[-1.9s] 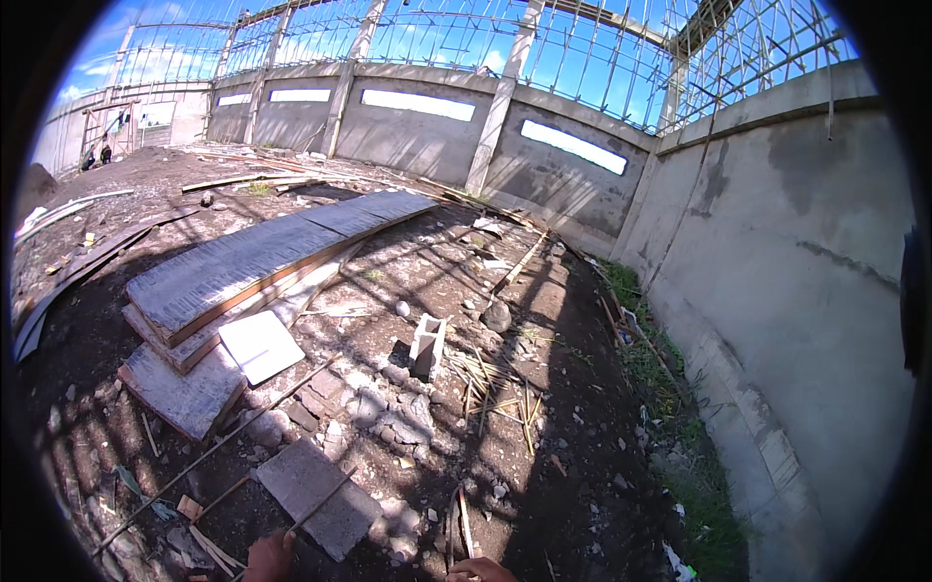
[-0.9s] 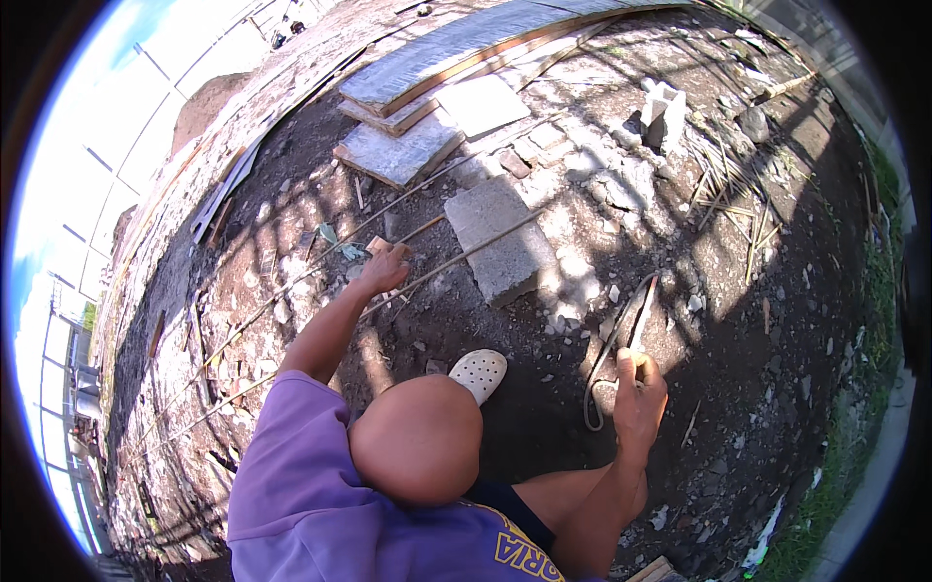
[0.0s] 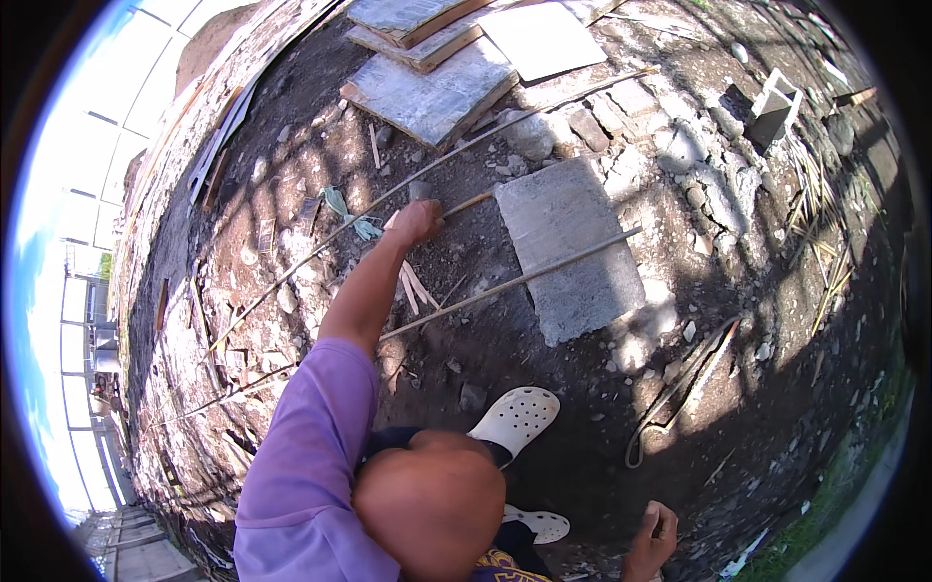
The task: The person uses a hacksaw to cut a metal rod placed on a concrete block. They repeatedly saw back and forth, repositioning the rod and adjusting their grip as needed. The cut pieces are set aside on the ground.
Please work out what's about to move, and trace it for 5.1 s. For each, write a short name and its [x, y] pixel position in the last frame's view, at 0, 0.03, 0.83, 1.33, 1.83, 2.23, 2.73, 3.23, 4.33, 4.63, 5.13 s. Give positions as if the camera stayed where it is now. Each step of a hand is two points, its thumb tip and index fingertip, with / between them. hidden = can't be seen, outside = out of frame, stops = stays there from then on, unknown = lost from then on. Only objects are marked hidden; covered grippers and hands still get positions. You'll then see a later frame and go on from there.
short rusty metal rod: [447, 214] [448, 214] [583, 244] [585, 244] [581, 240] [558, 248] [565, 244] [570, 243] [564, 250] stops
long metal rod: [411, 326] [411, 326] [411, 326] [411, 326] [411, 326] [411, 326] [411, 326] [420, 306] [422, 308] [423, 306] [425, 314]
left hand: [439, 223]/[435, 218] [440, 223]/[435, 219] [577, 254]/[583, 238] [580, 247]/[580, 241] [561, 245]/[558, 226] [517, 254]/[512, 247] [518, 268]/[522, 252] stops
right hand: [649, 510]/[655, 506] [646, 507]/[651, 505] [612, 506]/[616, 504] [616, 485]/[624, 479] [636, 479]/[647, 471] [650, 467]/[659, 458] [645, 464]/[657, 454] [632, 464]/[647, 452] [614, 467]/[635, 451] [614, 465]/[633, 450] [630, 428]/[643, 423]

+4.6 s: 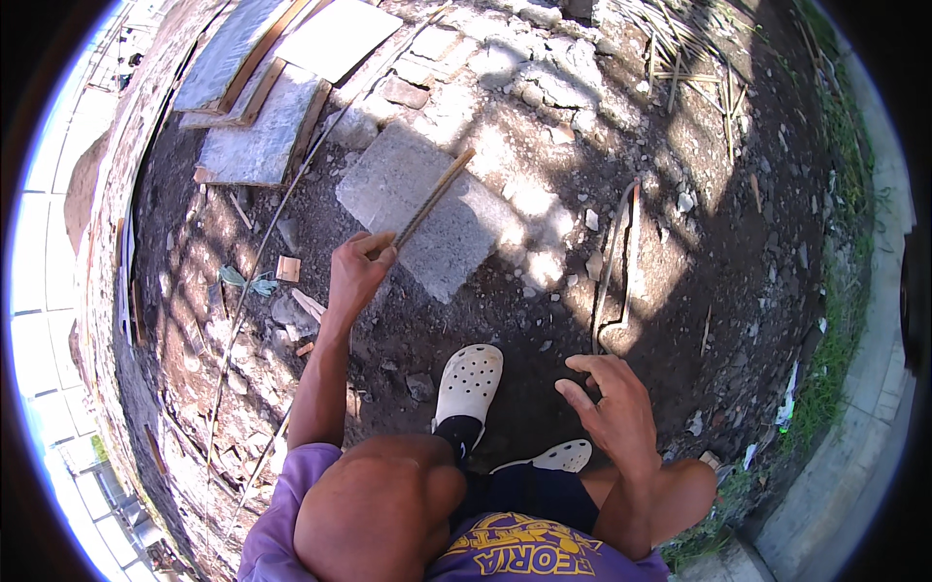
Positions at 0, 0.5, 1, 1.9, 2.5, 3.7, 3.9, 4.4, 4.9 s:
short rusty metal rod: [421, 211] [421, 213] [423, 213] [429, 215] [429, 216] [428, 215] [432, 214] [391, 176] [314, 219]
long metal rod: [332, 327] [337, 333] [341, 327] [352, 316] [352, 319] [356, 322] [359, 323] [343, 338] [343, 338]
metal-framed hacksaw: [616, 265] [616, 265] [618, 262] [473, 428] [389, 318] [370, 295] [390, 316] [371, 304] [475, 275]
left hand: [390, 251]/[390, 235] [393, 249]/[390, 236] [395, 246]/[386, 243] [398, 246]/[392, 241] [400, 239]/[395, 236] [399, 245]/[401, 239] [401, 245]/[406, 239] [361, 212]/[361, 200] [310, 263]/[306, 251]
right hand: [563, 387]/[577, 362] [575, 341]/[589, 330] [593, 339]/[613, 331] [567, 488]/[584, 485] [451, 387]/[470, 380] [429, 369]/[449, 361] [454, 392]/[474, 386] [438, 370]/[457, 368] [539, 395]/[560, 406]

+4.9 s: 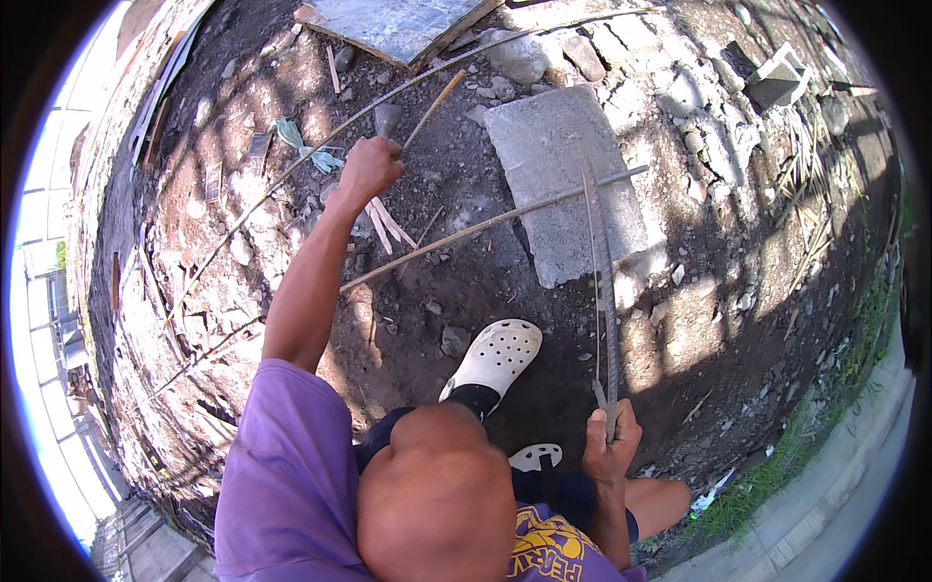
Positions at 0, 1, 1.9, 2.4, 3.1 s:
metal-framed hacksaw: [603, 284] [532, 202] [523, 209] [519, 205] [503, 222]
left hand: [400, 162]/[399, 147] [499, 216]/[486, 238] [496, 211]/[478, 241] [507, 213]/[497, 228] [499, 217]/[473, 238]
right hand: [593, 412]/[604, 429] [551, 320]/[565, 346] [555, 309]/[564, 345] [553, 312]/[565, 352] [522, 322]/[540, 346]

